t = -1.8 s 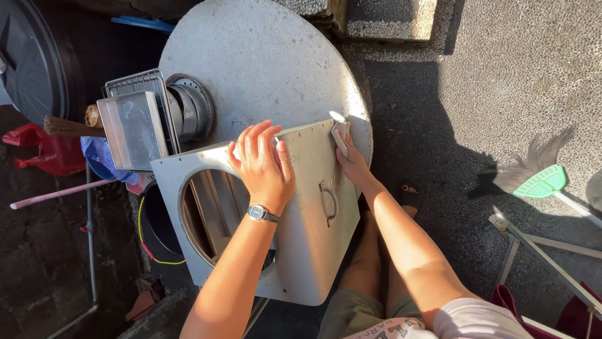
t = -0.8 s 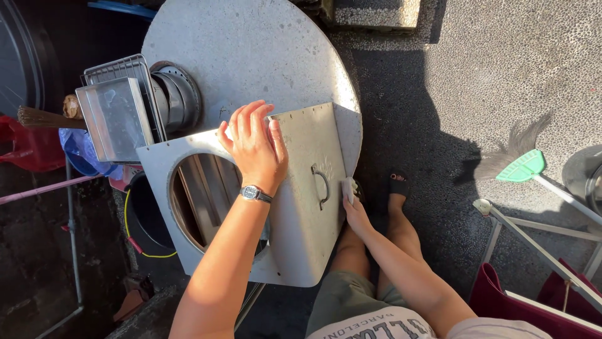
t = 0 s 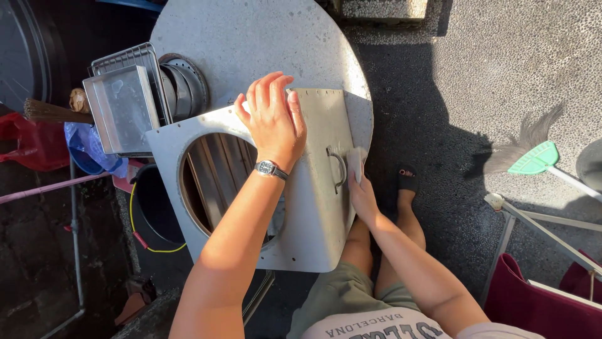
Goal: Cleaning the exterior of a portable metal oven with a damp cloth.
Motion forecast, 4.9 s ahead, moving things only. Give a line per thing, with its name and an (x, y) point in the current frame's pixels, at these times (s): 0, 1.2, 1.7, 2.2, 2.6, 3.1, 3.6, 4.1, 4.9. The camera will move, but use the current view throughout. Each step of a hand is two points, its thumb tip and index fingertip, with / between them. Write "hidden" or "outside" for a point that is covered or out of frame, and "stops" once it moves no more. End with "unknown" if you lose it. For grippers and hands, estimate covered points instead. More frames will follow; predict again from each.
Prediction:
light gray cleaning cloth: (357, 162) (353, 215) (353, 143) (353, 205) (335, 130) (329, 108) (318, 136) (353, 134) (357, 187)
left hand: (292, 95)/(290, 81) (301, 94)/(301, 84) (302, 94)/(302, 86) (300, 91)/(299, 82) (304, 94)/(304, 83) (304, 92)/(306, 82) (302, 94)/(298, 74) (298, 83)/(294, 71) (297, 80)/(293, 71)
right hand: (350, 173)/(350, 159) (350, 243)/(345, 218) (355, 151)/(346, 145) (358, 235)/(354, 215) (325, 114)/(341, 85) (326, 120)/(328, 98) (322, 143)/(313, 120) (355, 144)/(352, 129) (354, 197)/(349, 179)

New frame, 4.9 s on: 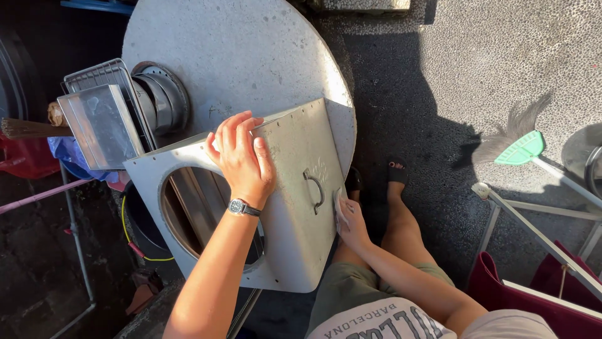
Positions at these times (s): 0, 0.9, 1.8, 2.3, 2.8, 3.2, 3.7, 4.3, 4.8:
light gray cleaning cloth: (340, 207) (335, 186) (317, 260) (337, 227) (270, 209) outside outside outside outside
left hand: (262, 135)/(259, 121) (261, 134)/(260, 120) (263, 133)/(259, 120) (258, 133)/(252, 119) (187, 249)/(198, 225) outside outside outside outside
right hand: (336, 217)/(331, 199) (336, 186)/(334, 173) (327, 265)/(311, 261) (339, 227)/(333, 216) (281, 230)/(264, 222) (308, 318)/(291, 297) outside/(286, 336) outside outside

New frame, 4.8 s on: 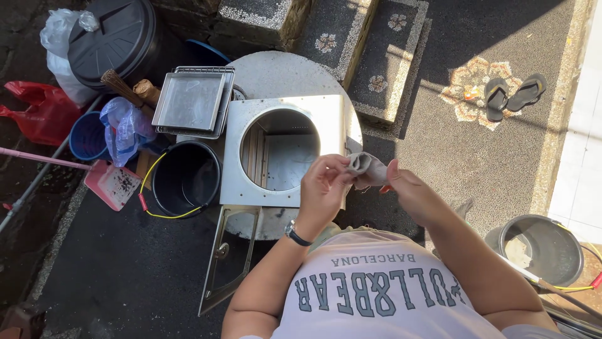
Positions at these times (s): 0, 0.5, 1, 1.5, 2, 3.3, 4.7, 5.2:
light gray cleaning cloth: (367, 169) (328, 131) (335, 185) (334, 158) (334, 161) (352, 110) (353, 110) (358, 194)
left hand: (349, 174)/(345, 170) (277, 133)/(275, 120) (307, 213)/(308, 213) (314, 154)/(303, 160) (319, 150)/(302, 136) (360, 73)/(360, 64) (359, 73)/(360, 66) (361, 68)/(360, 63)
right hand: (397, 163)/(374, 179) (387, 106)/(388, 125) (371, 198)/(375, 206) (349, 150)/(354, 149) (347, 152)/(354, 150) (351, 126)/(352, 117) (354, 114)/(352, 113) (355, 193)/(352, 194)

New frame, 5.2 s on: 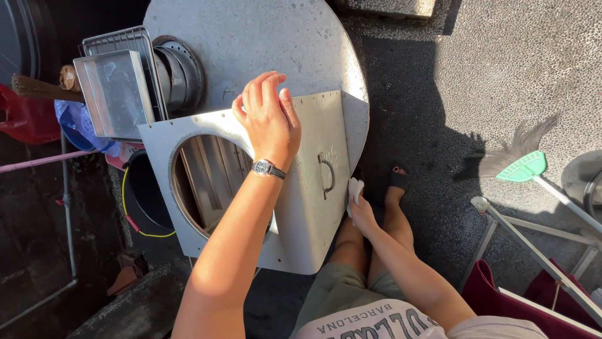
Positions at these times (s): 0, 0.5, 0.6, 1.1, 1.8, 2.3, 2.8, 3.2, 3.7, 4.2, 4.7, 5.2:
light gray cleaning cloth: (355, 192) (339, 184) (340, 205) (323, 148) (355, 183) (352, 221) (276, 334) outside outside outside outside (58, 333)
left hand: (283, 88)/(281, 76) (284, 88)/(282, 77) (284, 87)/(282, 77) (283, 85)/(283, 78) (289, 84)/(289, 78) (289, 100)/(279, 90) outside outside outside outside outside outside
right hand: (349, 194)/(347, 191) (346, 186)/(330, 183) (344, 214)/(333, 210) (326, 158)/(324, 137) (351, 188)/(347, 182) (352, 229)/(345, 216) (303, 308)/(291, 291) outside outside outside outside (86, 314)/(72, 312)

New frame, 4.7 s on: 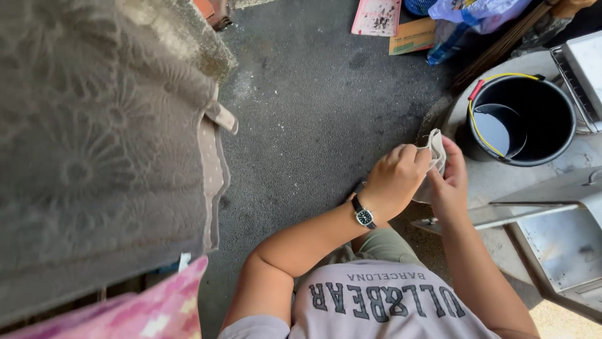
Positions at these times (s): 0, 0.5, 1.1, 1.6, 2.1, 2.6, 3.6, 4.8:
light gray cleaning cloth: (433, 156) (384, 73) (402, 14) (439, 60) (393, 102) stops
left hand: (420, 166)/(420, 162) (371, 66)/(371, 66) (410, 7)/(413, 13) (425, 18)/(426, 19) (382, 99)/(380, 100) (380, 95)/(378, 96) stops
right hand: (426, 163)/(438, 140) (386, 93)/(388, 74) (412, 9)/(413, 5) (448, 94)/(451, 97) (384, 98)/(401, 94) (383, 99)/(396, 97) (383, 98)/(397, 97) (385, 93)/(398, 96)

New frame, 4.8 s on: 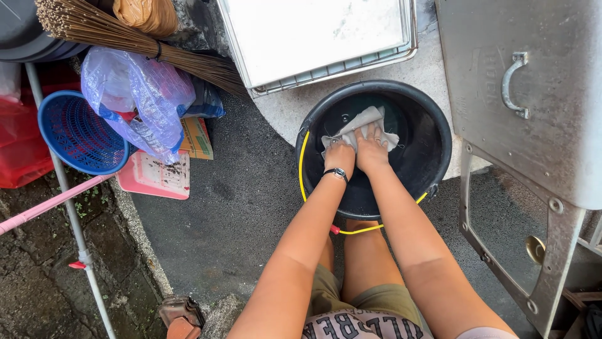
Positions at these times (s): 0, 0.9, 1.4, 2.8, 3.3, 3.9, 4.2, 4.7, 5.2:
light gray cleaning cloth: (361, 130) (361, 131) (362, 130) (363, 126) (362, 125) (359, 123) (352, 135) (346, 138) (348, 132)
left hand: (347, 152)/(346, 151) (346, 153)/(345, 154) (345, 153)/(345, 154) (345, 151)/(345, 152) (344, 151)/(344, 152) (343, 147)/(340, 144) (343, 169)/(346, 165) (334, 145)/(334, 145) (347, 117)/(359, 129)
right hand: (356, 152)/(356, 124) (356, 155)/(356, 125) (358, 155)/(357, 124) (356, 153)/(354, 120) (353, 152)/(353, 119) (355, 150)/(350, 122) (351, 169)/(340, 129) (351, 127)/(352, 120) (350, 160)/(345, 147)

